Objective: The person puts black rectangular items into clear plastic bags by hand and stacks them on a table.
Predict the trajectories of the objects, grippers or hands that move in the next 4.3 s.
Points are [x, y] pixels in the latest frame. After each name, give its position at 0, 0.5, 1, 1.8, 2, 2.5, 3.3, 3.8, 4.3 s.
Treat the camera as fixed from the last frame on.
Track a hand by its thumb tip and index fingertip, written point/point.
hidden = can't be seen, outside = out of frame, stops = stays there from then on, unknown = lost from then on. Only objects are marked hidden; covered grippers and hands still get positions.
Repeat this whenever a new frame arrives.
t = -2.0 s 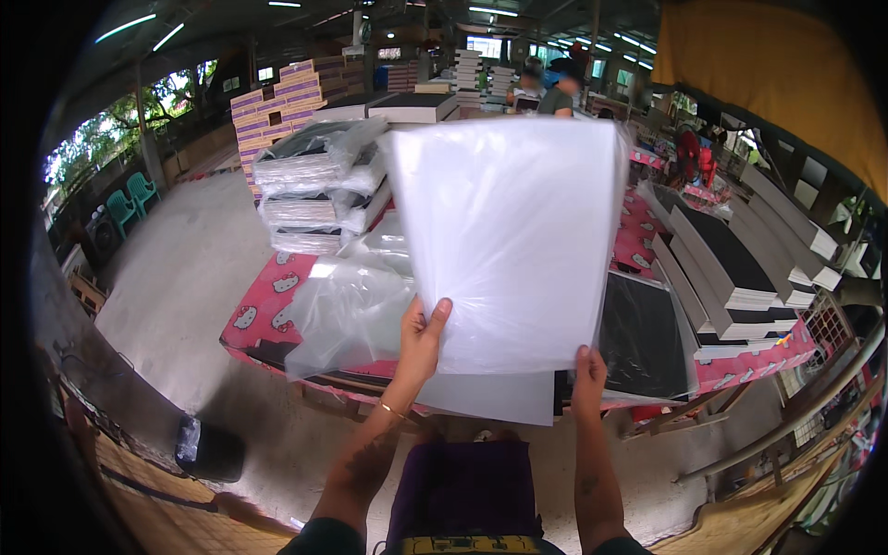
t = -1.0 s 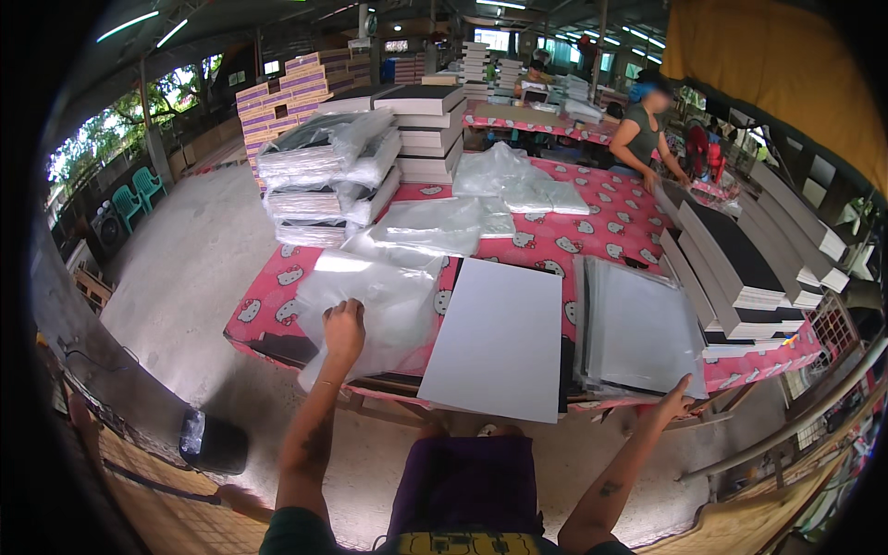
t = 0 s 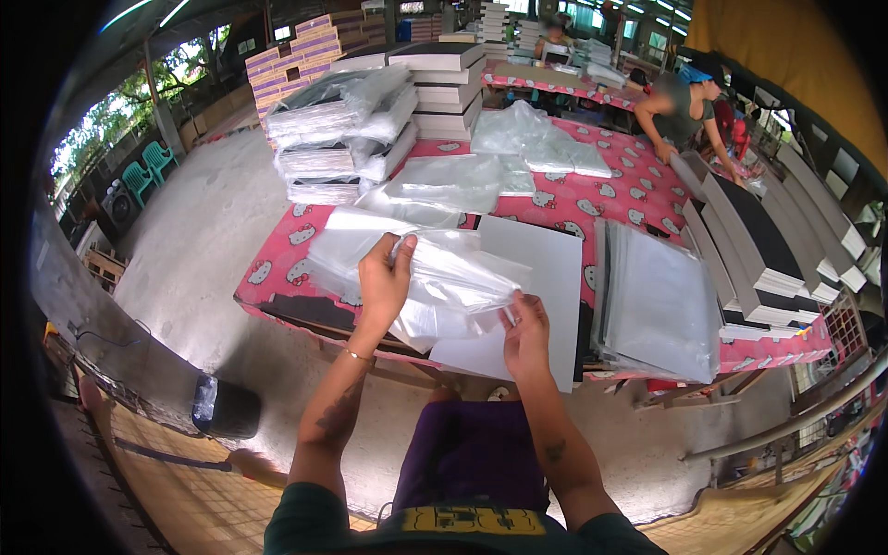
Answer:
clear plastic bag: [451, 284] [525, 302] [522, 295] [560, 355] [507, 368] [519, 368] [532, 377] [552, 400] [502, 386]
clear plastic bag: [423, 277] [378, 236] [381, 257] stops
left hand: [412, 240]/[402, 254] [302, 230]/[311, 238] [480, 289]/[481, 281] [407, 276]/[402, 261] [503, 334]/[500, 336] [458, 356]/[463, 346] [449, 359]/[440, 358] [457, 378]/[466, 377] [408, 342]/[426, 334]
right hand: [524, 292]/[523, 297] [625, 304]/[613, 299] [530, 325]/[533, 310] [576, 336]/[576, 315] [522, 345]/[527, 326] [577, 360]/[570, 331] [615, 378]/[604, 358] [616, 390]/[594, 368] [591, 441]/[568, 424]

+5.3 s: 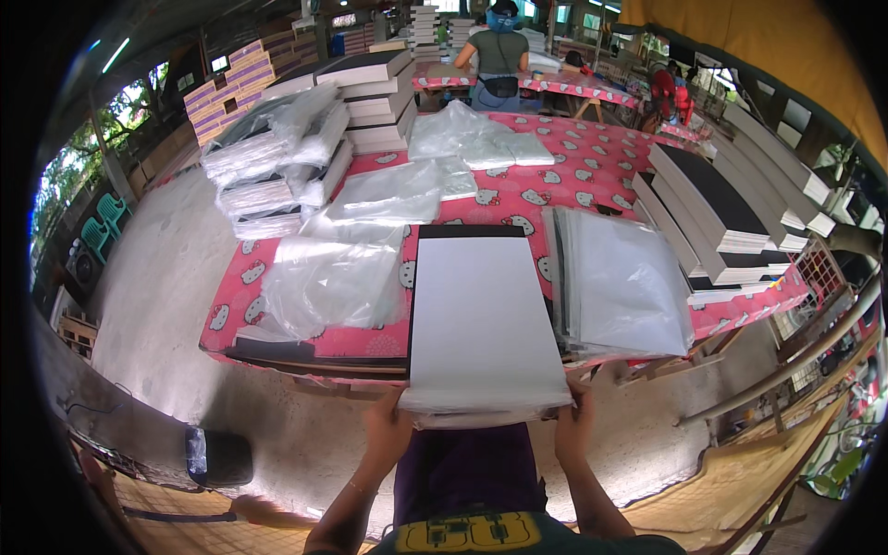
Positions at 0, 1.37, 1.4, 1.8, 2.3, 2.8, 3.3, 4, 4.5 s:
black and white rectangular board: [483, 322] [466, 166] [479, 163] [604, 230] [601, 292] stops
clear plastic bag: [484, 405] [461, 173] [473, 170] [601, 234] [598, 296] stops
clear plastic bag: [330, 284] [330, 284] [330, 284] [330, 284] [351, 290] [467, 328] [412, 369] [446, 367] [462, 329]
left hand: [406, 408]/[407, 383] [434, 239]/[433, 242] [446, 237]/[443, 243] [453, 325]/[451, 321] [409, 270]/[408, 273] [415, 292]/[412, 299] [450, 317]/[442, 309] [360, 342]/[355, 334] [397, 326]/[380, 318]
right hand: [563, 396]/[565, 380] [612, 290]/[595, 284] [622, 290]/[603, 280] [657, 297]/[663, 297] [555, 307]/[585, 274] [520, 271]/[523, 267] [480, 301]/[477, 302] [532, 333]/[523, 312] [556, 318]/[569, 317]

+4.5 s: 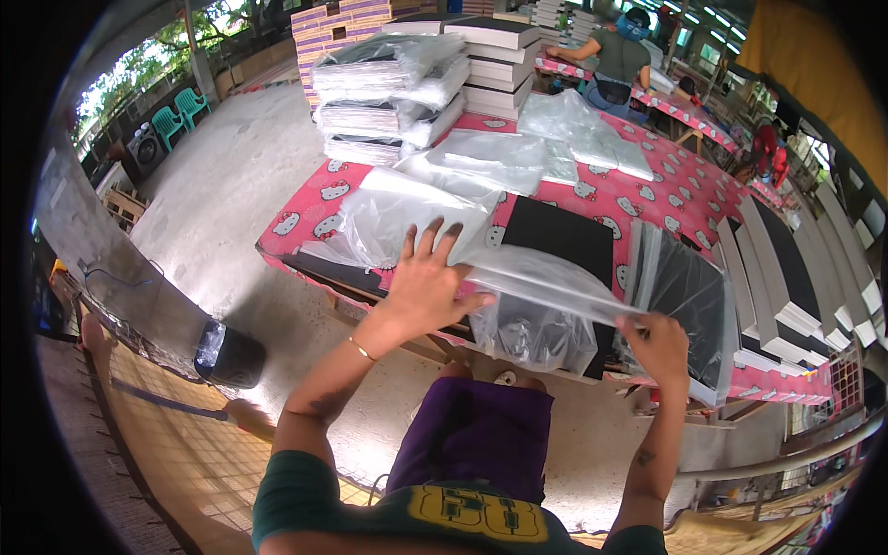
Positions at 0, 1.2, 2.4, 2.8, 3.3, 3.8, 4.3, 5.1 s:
black and white rectangular board: [555, 271] [555, 271] [584, 215] [584, 202] [633, 162] [690, 302] [694, 310] [694, 310]
clear plastic bag: [538, 305] [535, 358] [582, 211] [588, 195] [634, 162] [691, 305] [693, 313] [693, 313]
clear plastic bag: [400, 219] [400, 219] [400, 219] [400, 219] [400, 219] [400, 219] [499, 292] [526, 267]
left hand: [484, 282]/[469, 269] [452, 303]/[473, 297] [449, 199]/[464, 181] [475, 249]/[473, 232] [578, 213]/[575, 207] [362, 261]/[372, 240] [507, 261]/[496, 250] [489, 226]/[484, 243]
right hand: [626, 324]/[637, 327] [615, 407]/[605, 391] [699, 278]/[692, 256] [628, 298]/[627, 290] [666, 286]/[672, 270] [712, 354]/[713, 360] [538, 292]/[562, 252] [621, 311]/[661, 285]

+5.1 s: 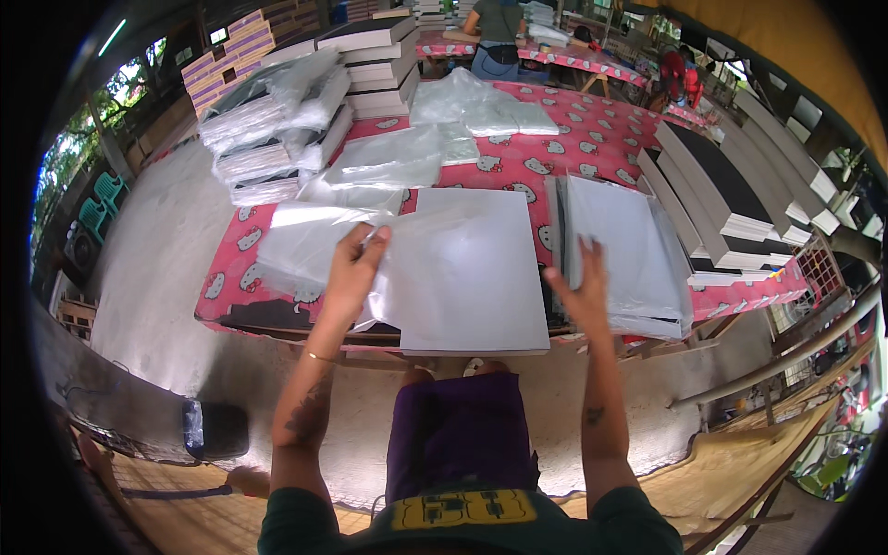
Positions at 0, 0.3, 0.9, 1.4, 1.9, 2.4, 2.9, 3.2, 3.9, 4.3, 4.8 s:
clear plastic bag: [423, 264] [430, 297] [450, 293] [450, 288] [450, 284] [477, 275] [481, 264] [479, 280] [481, 288] [489, 312] [517, 369]
clear plastic bag: hidden hidden [436, 288] [294, 228] [328, 254] [339, 245] [205, 189] [325, 246] [325, 238] stops
left hand: [384, 232]/[385, 250] [405, 250]/[409, 250] [362, 240]/[364, 242] [346, 222]/[348, 221] [381, 283]/[370, 258] [285, 208]/[283, 211] [192, 179]/[194, 179] [332, 244]/[330, 233] [461, 295]/[463, 292] [453, 307]/[454, 299] [430, 341]/[439, 320]
right hand: [549, 275]/[585, 237] [491, 262]/[479, 256] [544, 254]/[528, 262] [497, 271]/[493, 260] [505, 254]/[496, 238] [568, 260]/[589, 226] [494, 338]/[497, 305] [542, 254]/[555, 247] [514, 295]/[512, 285] [475, 354]/[478, 340] [579, 304]/[565, 318]

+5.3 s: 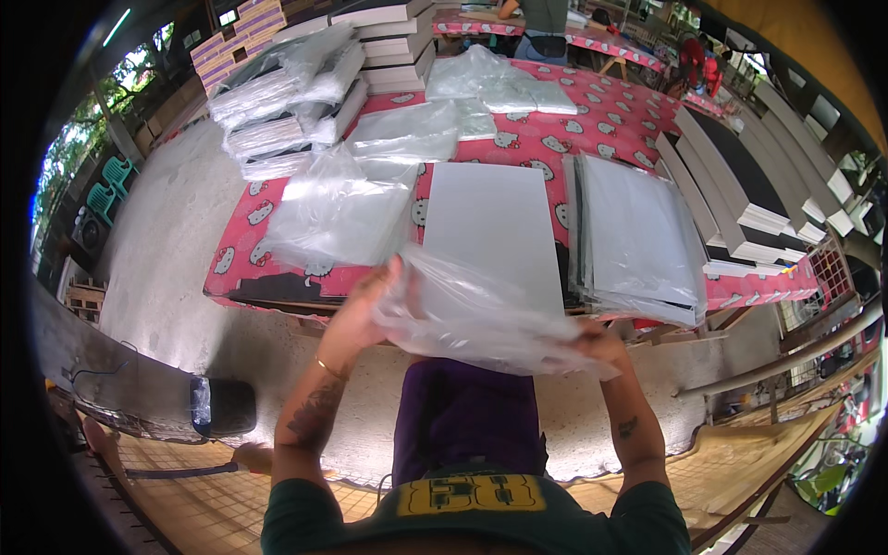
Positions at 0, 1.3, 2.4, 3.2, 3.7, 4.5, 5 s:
black and white rectangular board: [490, 236] [506, 193] [595, 106] [642, 242] stops
clear plastic bag: [486, 319] [506, 208] [596, 110] [640, 244] stops
clear plastic bag: [337, 211] [337, 211] [337, 211] [373, 226] [454, 256] [441, 268] [467, 314]
left hand: [391, 275]/[415, 273] [303, 207]/[324, 174] [537, 183]/[536, 190] [451, 261]/[444, 245] [463, 318]/[466, 301] [416, 240]/[418, 247] [440, 291]/[451, 284]
right hand: [582, 344]/[563, 340] [690, 231]/[669, 185] [647, 223]/[635, 209] [557, 249]/[570, 218] [511, 235]/[528, 214] [505, 261]/[495, 252] [469, 330]/[461, 320]

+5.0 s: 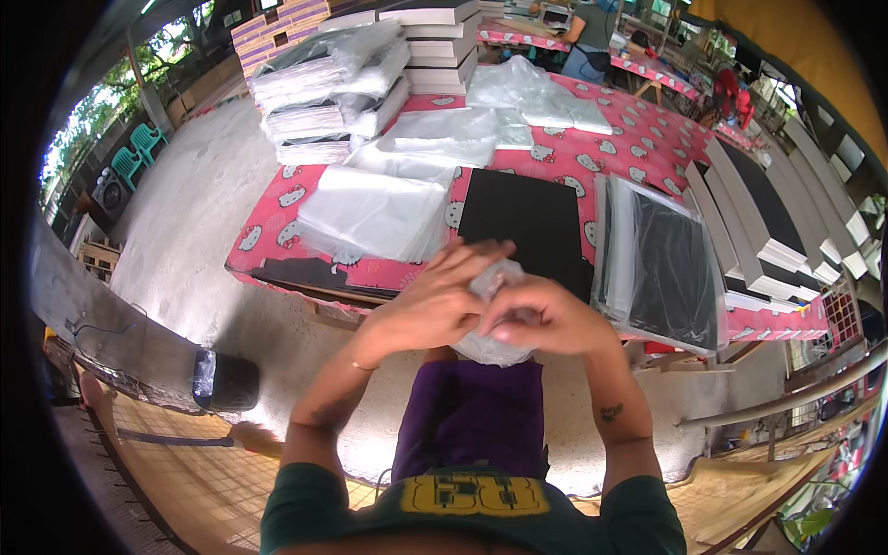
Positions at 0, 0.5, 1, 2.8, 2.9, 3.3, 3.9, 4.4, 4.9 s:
black and white rectangular board: [523, 239] [523, 239] [523, 239] [532, 278] [539, 287] [568, 170] [562, 107] [694, 184] [674, 257]
clear plastic bag: [499, 316] [549, 318] [493, 330] [530, 355] [536, 356] [581, 157] [564, 107] [692, 188] [671, 260]
left hand: [472, 291]/[484, 286] [469, 345]/[479, 323] [403, 287]/[425, 277] [438, 345]/[441, 319] [427, 342]/[431, 310] [441, 193]/[452, 183] [474, 129]/[480, 123] [478, 257]/[477, 247] [398, 250]/[392, 248]
right hand: [499, 332]/[491, 321] [651, 278]/[615, 273] [597, 369]/[579, 370] [621, 354]/[626, 336] [634, 359]/[639, 334] [664, 228]/[656, 217] [651, 252]/[638, 241] [712, 272]/[722, 270] [726, 314]/[728, 331]

